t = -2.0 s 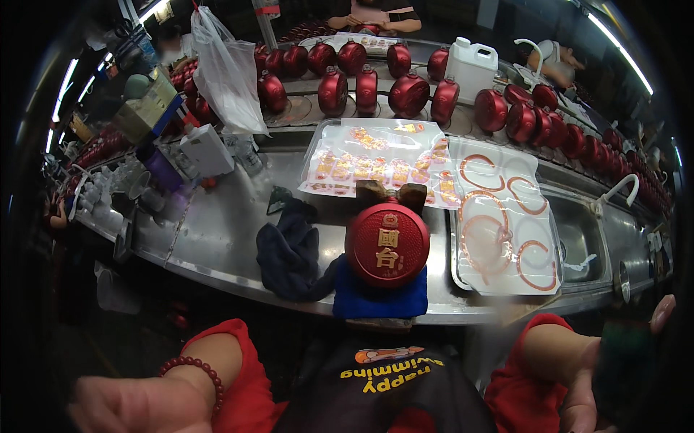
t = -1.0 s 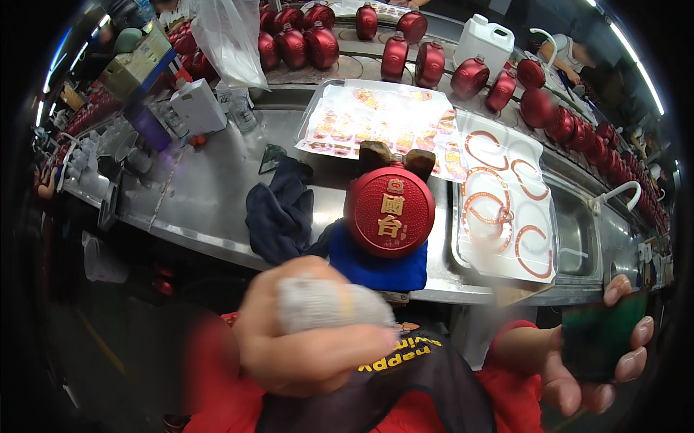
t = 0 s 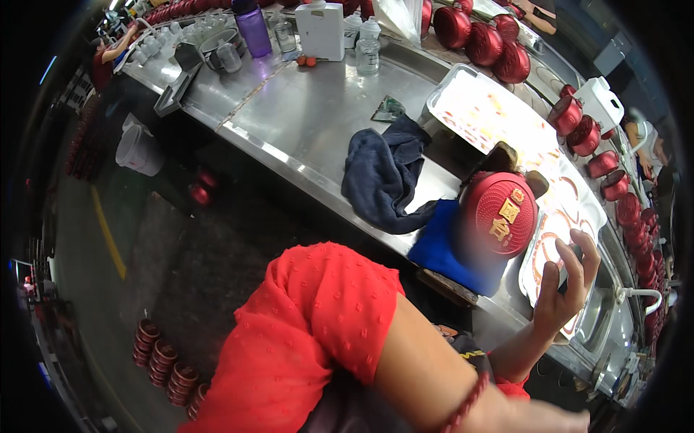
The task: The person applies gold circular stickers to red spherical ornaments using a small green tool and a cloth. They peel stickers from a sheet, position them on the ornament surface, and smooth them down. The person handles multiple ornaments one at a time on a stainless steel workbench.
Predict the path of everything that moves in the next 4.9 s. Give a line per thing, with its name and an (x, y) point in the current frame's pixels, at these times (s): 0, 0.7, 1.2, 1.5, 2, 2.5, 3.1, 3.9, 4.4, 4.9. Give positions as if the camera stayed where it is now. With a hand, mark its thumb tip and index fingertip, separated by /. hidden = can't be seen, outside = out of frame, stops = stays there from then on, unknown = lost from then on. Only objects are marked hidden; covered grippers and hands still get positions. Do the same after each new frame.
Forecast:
round red bottle with gold characters: (499, 214) (499, 214) (491, 215) (487, 218) (496, 215) (491, 214) (501, 211) (518, 207) stops
gold ring sticker: hidden hidden hidden hidden hidden (549, 268) (550, 269) (594, 261) (579, 263) (554, 252)
left hand: outside/(577, 432) (457, 398)/(492, 416) (481, 227)/(465, 165) (482, 223)/(462, 165) (484, 233)/(489, 170) (462, 250)/(475, 200) unknown
right hand: (546, 261)/(558, 242) (552, 275)/(565, 260) (501, 262)/(532, 233) (524, 251)/(551, 229) (493, 268)/(493, 258) (567, 310)/(569, 296) (559, 263)/(562, 255) (589, 259)/(597, 258) (567, 276)/(578, 252) (546, 256)/(547, 256)

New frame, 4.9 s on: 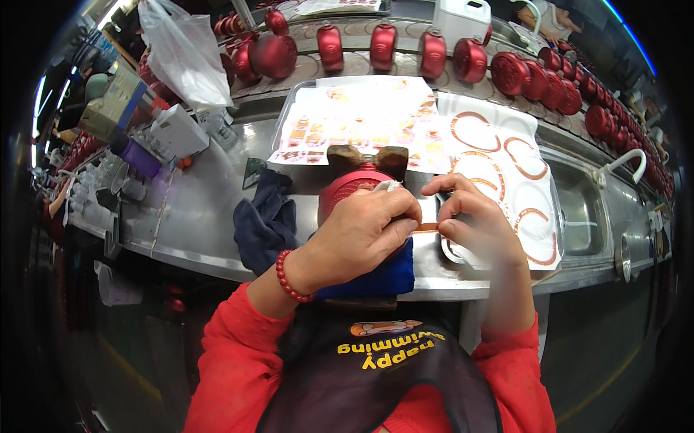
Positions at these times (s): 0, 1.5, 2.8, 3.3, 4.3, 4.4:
round red bottle with gold characters: (352, 197) (352, 197) (346, 223) (358, 214) stops
gold ring sticker: (427, 226) (371, 176) (569, 218) (497, 222) (364, 176) (369, 177)
left hand: (412, 226)/(412, 221) (351, 185)/(339, 187) (313, 208)/(315, 188) (454, 240)/(452, 192) (353, 180)/(338, 187) (353, 180)/(338, 186)
right hand: (436, 228)/(441, 225) (402, 194)/(399, 167) (577, 203)/(577, 207) (503, 195)/(516, 198) (392, 177)/(401, 175) (397, 179)/(399, 170)

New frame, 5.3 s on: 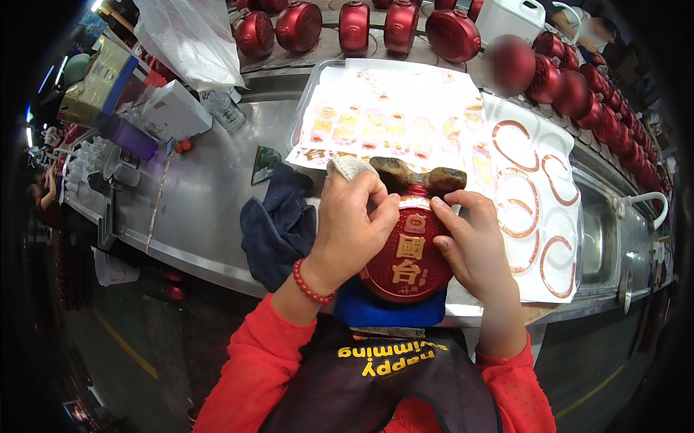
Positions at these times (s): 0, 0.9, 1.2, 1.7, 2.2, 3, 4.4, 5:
gold ring sticker: (415, 202) (405, 203) (402, 204) (397, 204) (394, 206) (392, 208) (400, 202) (446, 222)
left hand: (393, 198)/(375, 203) (390, 201)/(370, 208) (382, 203)/(372, 206) (363, 230)/(368, 208) (359, 220)/(369, 203) (370, 257)/(366, 201) (363, 254)/(369, 202) (417, 252)/(425, 199)
right hand: (437, 239)/(435, 203) (432, 239)/(424, 202) (429, 238)/(423, 200) (430, 235)/(423, 198) (432, 234)/(426, 197) (433, 234)/(428, 197) (443, 233)/(442, 194) (453, 261)/(462, 238)

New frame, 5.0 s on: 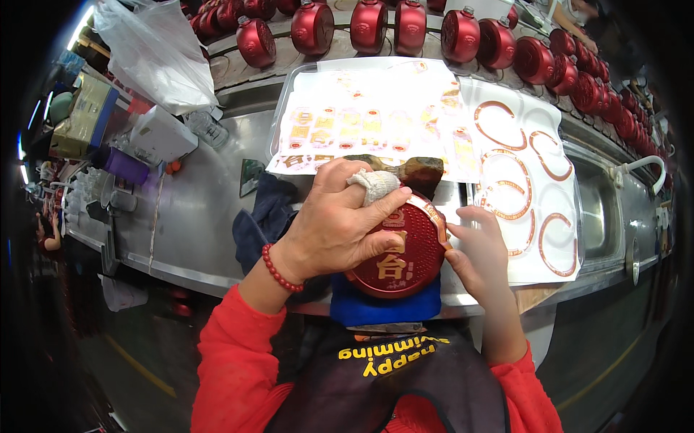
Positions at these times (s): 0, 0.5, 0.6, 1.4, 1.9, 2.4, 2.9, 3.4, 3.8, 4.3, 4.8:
gold ring sticker: (429, 212) (436, 234) (434, 236) (423, 215) (435, 247) (427, 223) (426, 252) (425, 255) (429, 249) (420, 209) (420, 208)
left hand: (401, 245)/(404, 191) (425, 267)/(437, 211) (427, 271)/(440, 216) (414, 250)/(416, 197) (429, 273)/(441, 225) (424, 306)/(432, 276) (424, 262)/(434, 210) (423, 261)/(440, 213) (426, 265)/(438, 214) (418, 285)/(412, 270) (419, 282)/(409, 275)
right hand: (443, 251)/(450, 227) (451, 261)/(452, 238) (443, 259)/(441, 236) (450, 256)/(436, 227) (443, 274)/(447, 245) (448, 281)/(453, 256) (430, 270)/(435, 231) (431, 271)/(434, 234) (440, 261)/(448, 221) (434, 226)/(428, 196) (431, 246)/(432, 203)

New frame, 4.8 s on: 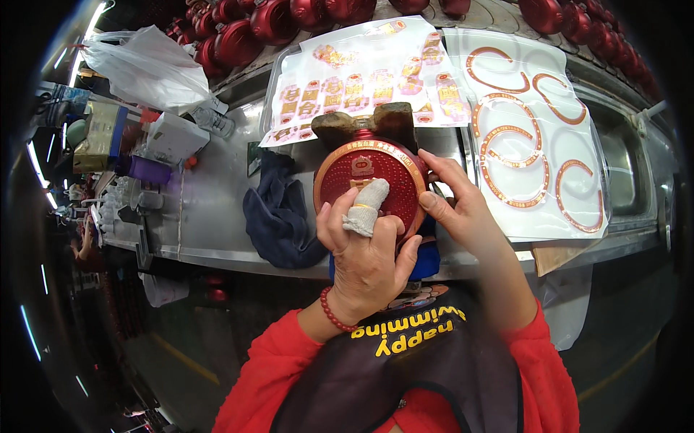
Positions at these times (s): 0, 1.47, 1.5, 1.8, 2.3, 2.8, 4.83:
gold ring sticker: (407, 160) (365, 141) stops
left hand: (413, 238)/(396, 230) (357, 240)/(349, 240) (357, 240)/(349, 239) (367, 240)/(329, 209) (379, 246)/(322, 203) (386, 246)/(323, 202) (392, 283)/(393, 241)
right hand: (419, 198)/(420, 155) (413, 231)/(441, 158) stops

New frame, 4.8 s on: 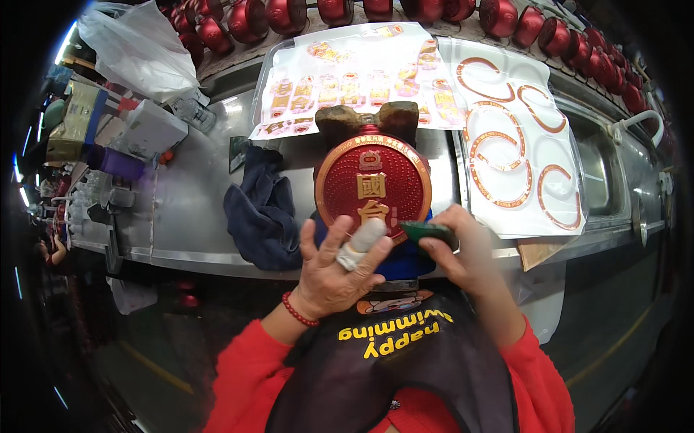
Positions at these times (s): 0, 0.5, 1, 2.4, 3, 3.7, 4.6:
small green scraper card: (428, 233) (443, 164) (418, 231) (457, 172) (486, 196) (447, 214) (462, 210)
dark navy cloth: (261, 212) (261, 212) (261, 212) (261, 212) (261, 212) (262, 209) (316, 216)
left hand: (390, 281)/(393, 238) (372, 268)/(330, 221) (357, 251)/(312, 208) (355, 238)/(313, 190) (385, 242)/(389, 216) (327, 173)/(323, 160) (419, 188)/(423, 172)
right hand: (436, 235)/(445, 218) (442, 157)/(446, 139) (428, 217)/(436, 194) (456, 177)/(465, 164) (488, 193)/(490, 179) (449, 207)/(455, 191) (464, 200)/(467, 189)

